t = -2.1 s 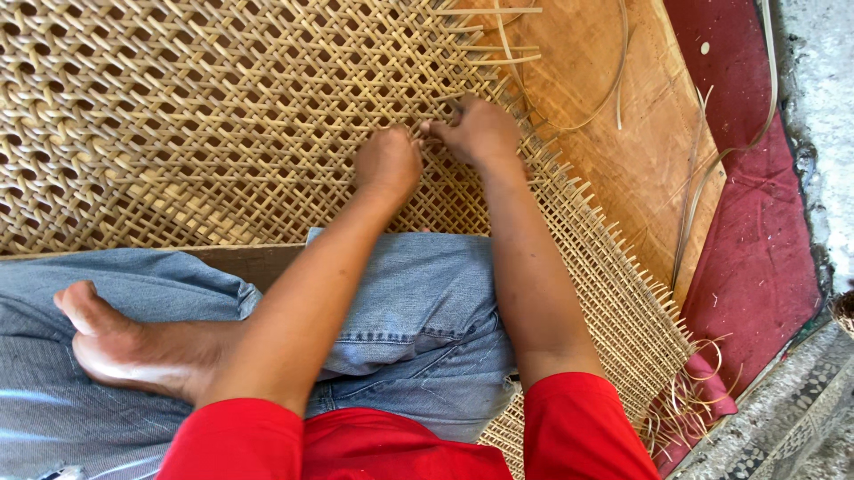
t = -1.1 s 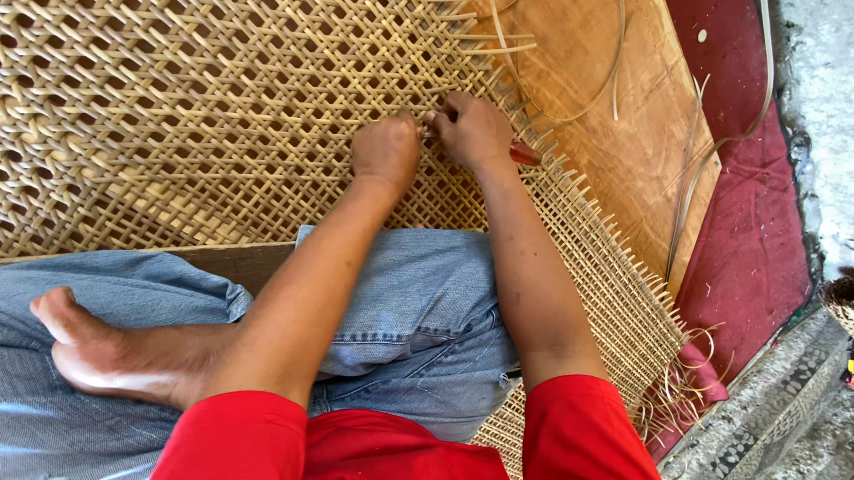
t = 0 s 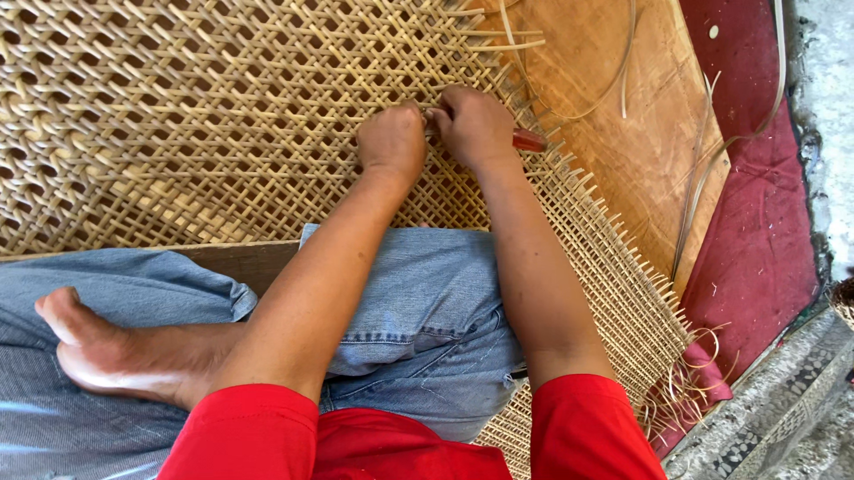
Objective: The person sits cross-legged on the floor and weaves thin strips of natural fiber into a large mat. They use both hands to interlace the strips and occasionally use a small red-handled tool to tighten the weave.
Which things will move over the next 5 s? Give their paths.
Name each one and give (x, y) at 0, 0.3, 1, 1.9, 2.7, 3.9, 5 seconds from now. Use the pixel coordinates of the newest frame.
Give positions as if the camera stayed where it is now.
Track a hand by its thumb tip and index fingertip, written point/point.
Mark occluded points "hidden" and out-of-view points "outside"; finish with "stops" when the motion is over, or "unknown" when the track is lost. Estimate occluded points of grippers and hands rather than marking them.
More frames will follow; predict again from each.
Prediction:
red-handled weaving tool: (523, 139) (520, 159) hidden (542, 156) (550, 125) (560, 138) (550, 118)
thin natural fiber strip: (428, 125) (427, 126) (461, 130) (445, 132) (457, 132) (469, 128) (455, 128)
left hand: (417, 122)/(413, 127) (421, 118)/(412, 125) (454, 132)/(447, 126) (426, 134)/(433, 133) (434, 139)/(433, 132) (453, 126)/(459, 125) (436, 131)/(436, 134)
right hand: (432, 108)/(443, 120) (437, 116)/(448, 118) (476, 112)/(487, 121) (441, 121)/(473, 128) (483, 109)/(483, 115) (488, 111)/(485, 119) (490, 112)/(488, 115)

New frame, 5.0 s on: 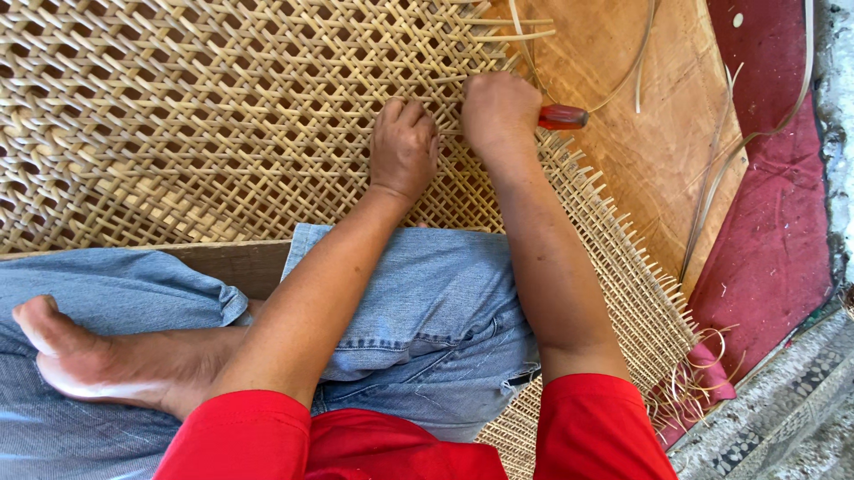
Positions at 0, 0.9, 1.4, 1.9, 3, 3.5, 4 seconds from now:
red-handled weaving tool: (552, 116) (557, 129) (564, 142) hidden (524, 172) (490, 163) (547, 171)
thin natural fiber strip: (451, 125) (453, 122) (447, 127) (451, 127) (421, 147) (436, 144) (439, 142)
left hand: (430, 128)/(430, 131) (437, 113)/(436, 114) (441, 112)/(429, 116) (433, 94)/(433, 116) (416, 157)/(405, 164) (416, 141)/(421, 161) (421, 144)/(411, 155)
right hand: (489, 108)/(487, 111) (461, 106)/(476, 108) (456, 105)/(479, 119) (462, 105)/(477, 113) (432, 140)/(452, 141) (528, 83)/(486, 110) (462, 124)/(472, 140)

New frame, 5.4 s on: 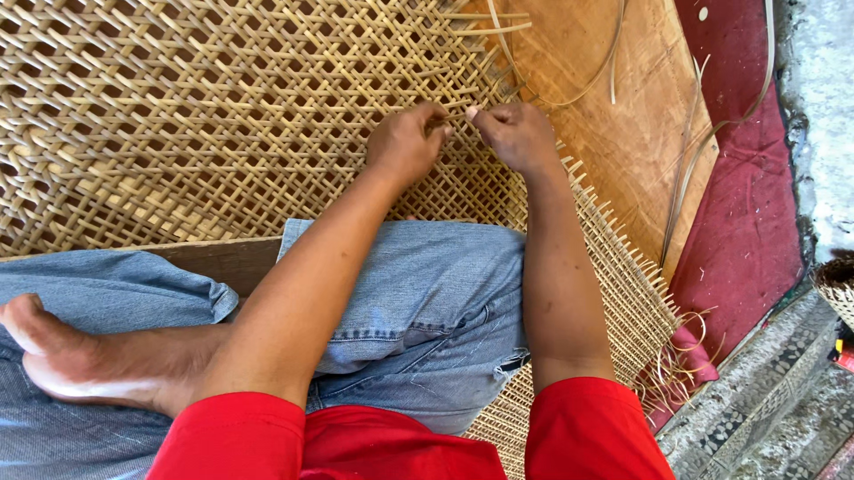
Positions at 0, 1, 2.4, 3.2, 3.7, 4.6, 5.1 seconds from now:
red-handled weaving tool: hidden (546, 162) (570, 147) hidden hidden (528, 177) (517, 175)
thin natural fiber strip: (456, 111) (444, 126) (456, 115) (440, 125) (453, 119) hidden hidden
left hand: (444, 137)/(446, 132) (432, 136)/(431, 129) (432, 115)/(428, 131) (430, 140)/(431, 117) (419, 136)/(416, 101) (393, 168)/(394, 145) (380, 168)/(384, 142)
right hand: (482, 126)/(494, 146) (440, 123)/(482, 138) (476, 108)/(487, 125) (447, 122)/(460, 125) (481, 111)/(490, 108) (453, 172)/(447, 167) (454, 150)/(455, 156)

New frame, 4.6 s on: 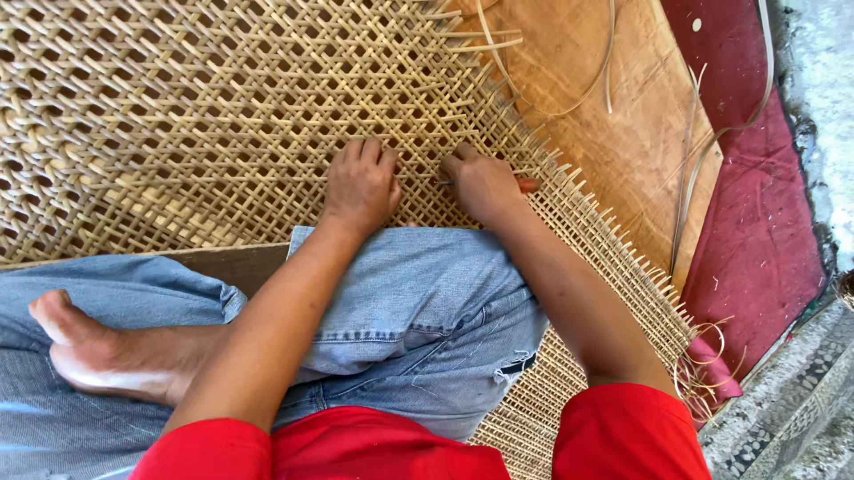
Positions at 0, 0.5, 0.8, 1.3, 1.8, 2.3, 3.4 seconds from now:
red-handled weaving tool: (523, 184) (513, 182) (404, 164) (379, 175) (302, 127) (332, 181) outside
left hand: (393, 178)/(393, 157) (381, 178)/(385, 154) (310, 216)/(290, 183) (344, 227)/(321, 188) (343, 259)/(324, 216) outside outside
right hand: (451, 181)/(445, 176) (452, 160)/(453, 166) (381, 163)/(372, 163) (340, 140)/(322, 132) (299, 143)/(281, 109) (274, 143)/(276, 134) outside

